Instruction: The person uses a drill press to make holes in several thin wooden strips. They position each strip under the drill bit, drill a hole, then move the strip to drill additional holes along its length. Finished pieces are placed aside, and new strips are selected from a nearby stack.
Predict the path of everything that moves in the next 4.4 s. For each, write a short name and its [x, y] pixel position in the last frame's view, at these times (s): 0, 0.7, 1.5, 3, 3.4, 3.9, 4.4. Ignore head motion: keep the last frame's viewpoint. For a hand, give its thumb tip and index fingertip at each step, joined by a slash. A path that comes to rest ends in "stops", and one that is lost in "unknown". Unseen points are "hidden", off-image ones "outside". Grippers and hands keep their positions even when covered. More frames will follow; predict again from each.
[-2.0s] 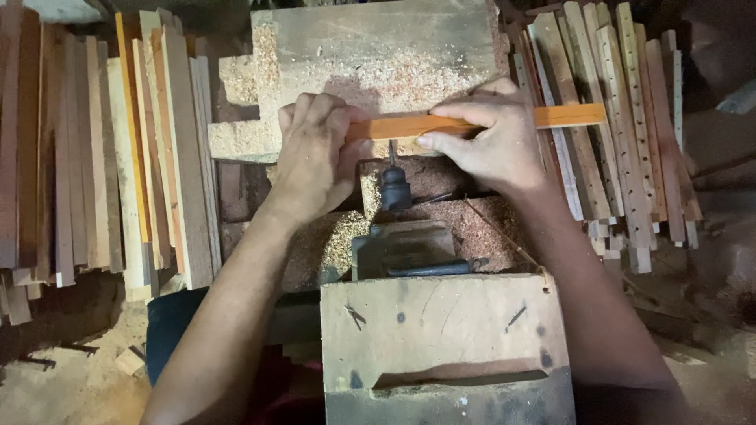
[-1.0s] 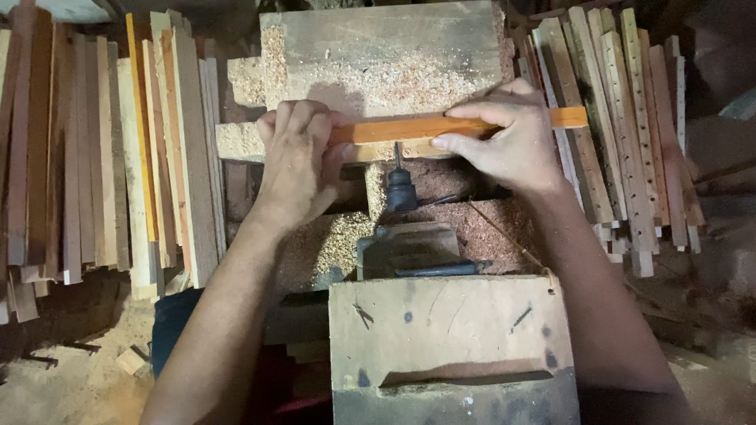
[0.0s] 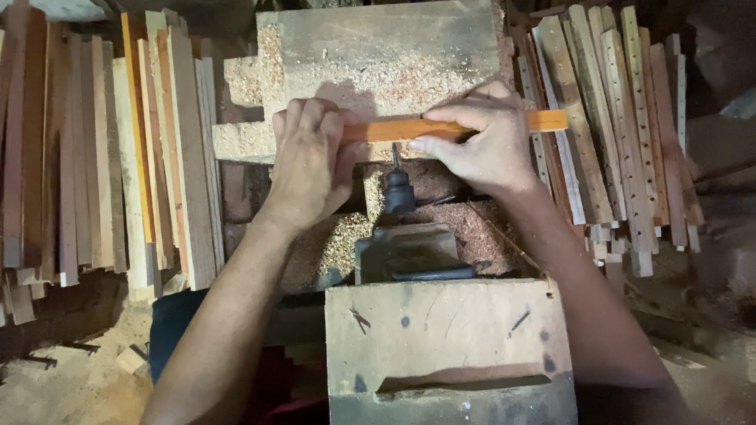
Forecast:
orange wooden strip: [430, 126] [406, 127] [385, 121] [366, 131] [366, 137] [347, 135] [339, 134]
left hand: [357, 153]/[350, 131] [346, 155]/[348, 125] [336, 186]/[331, 116] [361, 149]/[359, 127] [362, 157]/[357, 135] [359, 152]/[361, 129] [344, 157]/[345, 138]
right hand: [417, 146]/[431, 120] [431, 142]/[445, 112] [439, 138]/[452, 98] [429, 145]/[440, 117] [426, 150]/[440, 122] [431, 143]/[440, 119] [429, 144]/[438, 112]

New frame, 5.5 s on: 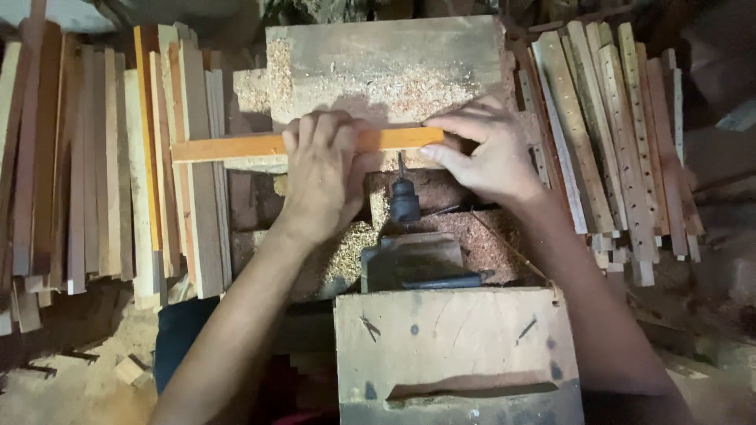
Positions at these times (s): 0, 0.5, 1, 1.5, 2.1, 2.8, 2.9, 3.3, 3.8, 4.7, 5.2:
orange wooden strip: [307, 143] [303, 149] [291, 147] [283, 151] [285, 156] [371, 105] [411, 95] [673, 117] hidden hidden hidden
left hand: [360, 165]/[361, 141] [368, 159]/[363, 139] [360, 164]/[357, 142] [372, 159]/[367, 137] [374, 163]/[365, 143] [368, 123]/[368, 95] [415, 112]/[417, 84] [620, 96]/[688, 82] [598, 122]/[605, 93] [163, 221]/[162, 219] [165, 219]/[166, 217]
right hand: [426, 152]/[428, 130] [420, 156]/[424, 132] [422, 151]/[422, 128] [416, 153]/[414, 131] [417, 159]/[418, 138] [496, 127]/[503, 107] [544, 141]/[547, 113] [719, 204]/[706, 191] [698, 202]/[703, 191] [178, 206]/[154, 185] [163, 198]/[171, 189]

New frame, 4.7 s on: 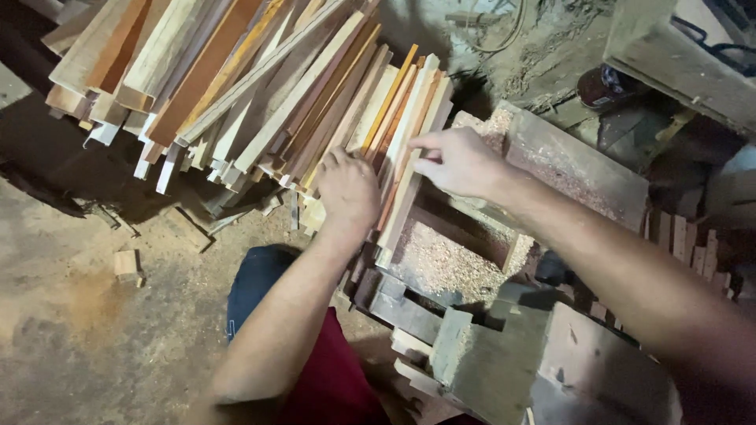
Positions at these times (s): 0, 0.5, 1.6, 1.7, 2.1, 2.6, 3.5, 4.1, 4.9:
yellow-orange wooden strip: [384, 112] [384, 119] [384, 117] [386, 118] [385, 118] [389, 124] [547, 179] [567, 219] [645, 263]
left hand: [360, 170]/[354, 168] [362, 170]/[359, 169] [369, 181]/[369, 178] [372, 182]/[371, 177] [381, 185]/[367, 177] [366, 206]/[363, 185] [466, 180]/[471, 164] [535, 214]/[548, 203] [567, 231]/[580, 220]
right hand: [416, 172]/[404, 149] [383, 158]/[385, 154] [388, 161]/[379, 159] [390, 161]/[380, 161] [382, 164]/[370, 162] [402, 61]/[428, 74] [656, 193]/[659, 185] [649, 251]/[688, 240] [609, 250]/[626, 242]

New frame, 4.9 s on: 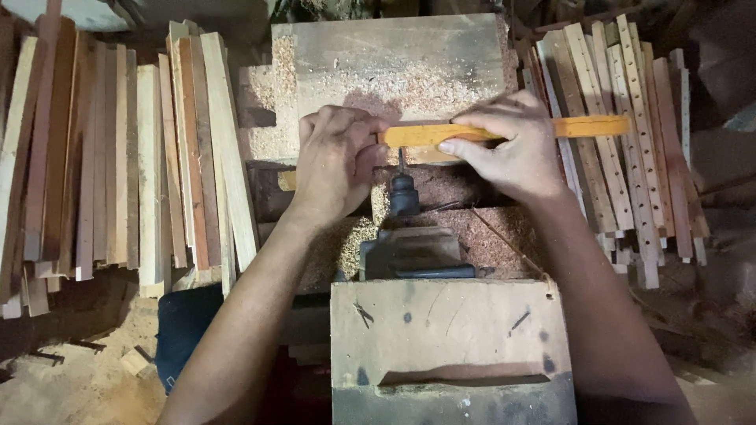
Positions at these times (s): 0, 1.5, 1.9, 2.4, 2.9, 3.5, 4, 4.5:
yellow-orange wooden strip: [502, 130] [481, 138] [482, 142] [453, 136] [461, 140] [440, 138] [440, 143] [417, 139]
left hand: [386, 151]/[388, 131] [380, 156]/[379, 137] [379, 158]/[381, 143] [348, 158]/[347, 139] [362, 161]/[356, 145] [364, 154]/[364, 140] [370, 162]/[363, 147] [356, 164]/[353, 138]
right hand: [444, 144]/[455, 125] [430, 151]/[440, 131] [425, 154]/[438, 135] [442, 151]/[453, 129] [445, 154]/[457, 130] [425, 151]/[434, 132] [420, 157]/[434, 135] [441, 152]/[449, 129]

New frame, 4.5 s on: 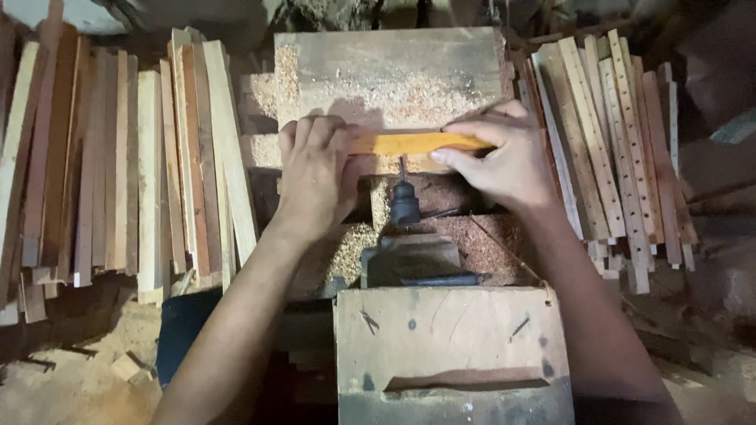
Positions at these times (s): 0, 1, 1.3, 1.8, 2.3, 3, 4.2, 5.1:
yellow-orange wooden strip: [416, 143] [401, 139] [398, 147] [395, 151] [373, 147] [360, 141] [333, 149] [313, 146]
left hand: [356, 167]/[353, 141] [350, 161]/[355, 140] [360, 165]/[358, 144] [357, 169]/[347, 155] [361, 163]/[356, 143] [356, 164]/[358, 141] [365, 163]/[364, 142] [367, 155]/[365, 138]
right hand: [440, 156]/[448, 134] [443, 149]/[451, 128] [438, 159]/[447, 138] [434, 160]/[445, 136] [431, 158]/[441, 137] [434, 151]/[441, 132] [426, 158]/[432, 136] [424, 155]/[427, 132]

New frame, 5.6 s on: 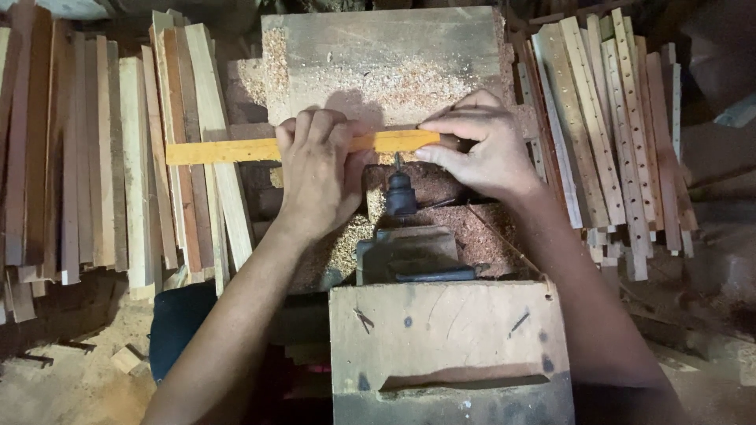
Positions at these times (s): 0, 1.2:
yellow-orange wooden strip: [302, 148] [282, 146]

